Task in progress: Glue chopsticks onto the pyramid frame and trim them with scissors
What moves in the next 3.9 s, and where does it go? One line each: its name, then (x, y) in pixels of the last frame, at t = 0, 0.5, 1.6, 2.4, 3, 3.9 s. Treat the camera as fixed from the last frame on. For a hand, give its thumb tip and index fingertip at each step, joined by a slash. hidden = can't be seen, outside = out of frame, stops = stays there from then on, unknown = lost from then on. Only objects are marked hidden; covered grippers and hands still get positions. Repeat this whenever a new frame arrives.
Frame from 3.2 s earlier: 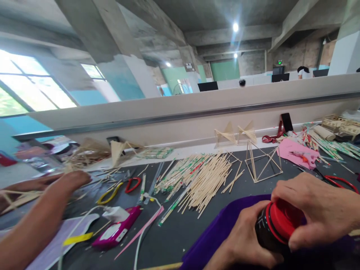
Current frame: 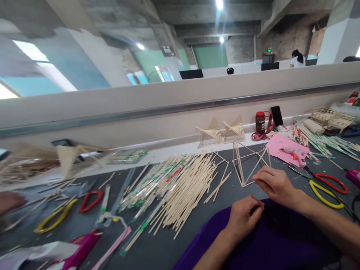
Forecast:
left hand: (259, 207)/(264, 209) (227, 155)/(229, 164) (243, 176)/(241, 168) (246, 182)/(245, 173) (247, 183)/(245, 174) (250, 183)/(248, 175)
right hand: (257, 179)/(253, 182) (285, 149)/(281, 145) (279, 153)/(276, 153) (276, 157)/(274, 156) (274, 172)/(271, 169) (277, 171)/(274, 171)

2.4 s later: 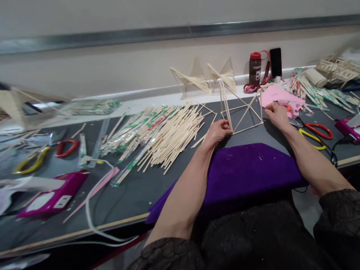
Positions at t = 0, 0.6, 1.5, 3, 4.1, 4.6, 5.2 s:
pile of unwrapped chopsticks: (175, 135) (175, 135) (175, 135) (175, 135) (178, 131) (192, 130) (197, 131)
left hand: (232, 134)/(232, 125) (233, 133)/(232, 126) (236, 133)/(235, 126) (209, 134)/(206, 131) (190, 130)/(180, 124) (206, 133)/(197, 130) (214, 137)/(204, 132)
right hand: (267, 111)/(264, 110) (262, 125)/(260, 123) (266, 125)/(263, 125) (268, 122)/(267, 119) stops

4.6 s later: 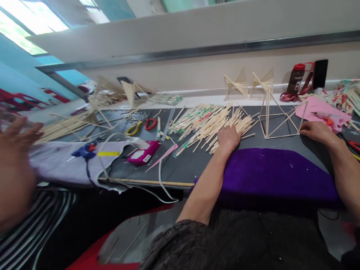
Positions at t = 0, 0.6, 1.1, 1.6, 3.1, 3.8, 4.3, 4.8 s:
pile of unwrapped chopsticks: (228, 127) (233, 128) (234, 133) (234, 129) (223, 128) stops
single wooden chopstick: hidden hidden hidden hidden (241, 105) (278, 97) (279, 93) (285, 75)
left hand: (241, 131)/(233, 127) (247, 136)/(239, 129) (221, 121)/(216, 122) (244, 135)/(238, 131) (247, 112)/(245, 114) (278, 119)/(277, 115) (273, 118)/(274, 116) (264, 124)/(264, 120)
right hand: (302, 131)/(300, 131) (302, 130)/(301, 130) (301, 131)/(300, 131) (301, 131)/(300, 130) (310, 121)/(309, 123) (317, 98)/(313, 100) (280, 83)/(282, 85) (294, 61)/(296, 57)

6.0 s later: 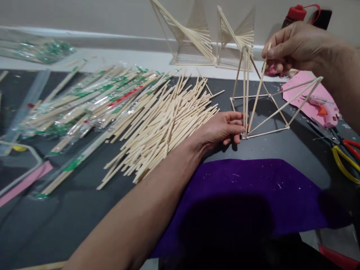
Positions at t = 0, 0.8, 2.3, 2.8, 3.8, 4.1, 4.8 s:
single wooden chopstick: (259, 88) (257, 91) (253, 95) (250, 94) stops
right hand: (264, 58)/(265, 57) (259, 66)/(260, 62) (250, 60)/(259, 59) (249, 52)/(252, 55) (246, 55)/(252, 55) (247, 56)/(253, 55) (246, 56)/(254, 57)

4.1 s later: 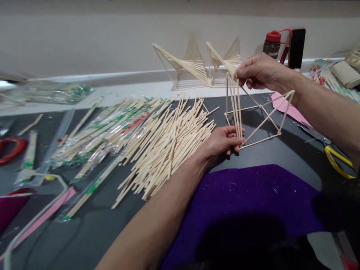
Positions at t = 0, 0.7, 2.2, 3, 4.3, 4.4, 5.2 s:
single wooden chopstick: (239, 109) (238, 108) (238, 108) (239, 108) (238, 109) (238, 109) (246, 94)
left hand: (244, 142)/(246, 133) (244, 142)/(245, 134) (244, 142)/(246, 134) (244, 142)/(246, 133) (244, 142)/(246, 133) (244, 142)/(246, 134) (236, 136)/(236, 129)
right hand: (232, 78)/(237, 76) (231, 78)/(237, 78) (232, 79)/(238, 78) (234, 78)/(237, 78) (231, 79)/(237, 77) (230, 80)/(238, 77) (251, 46)/(259, 50)

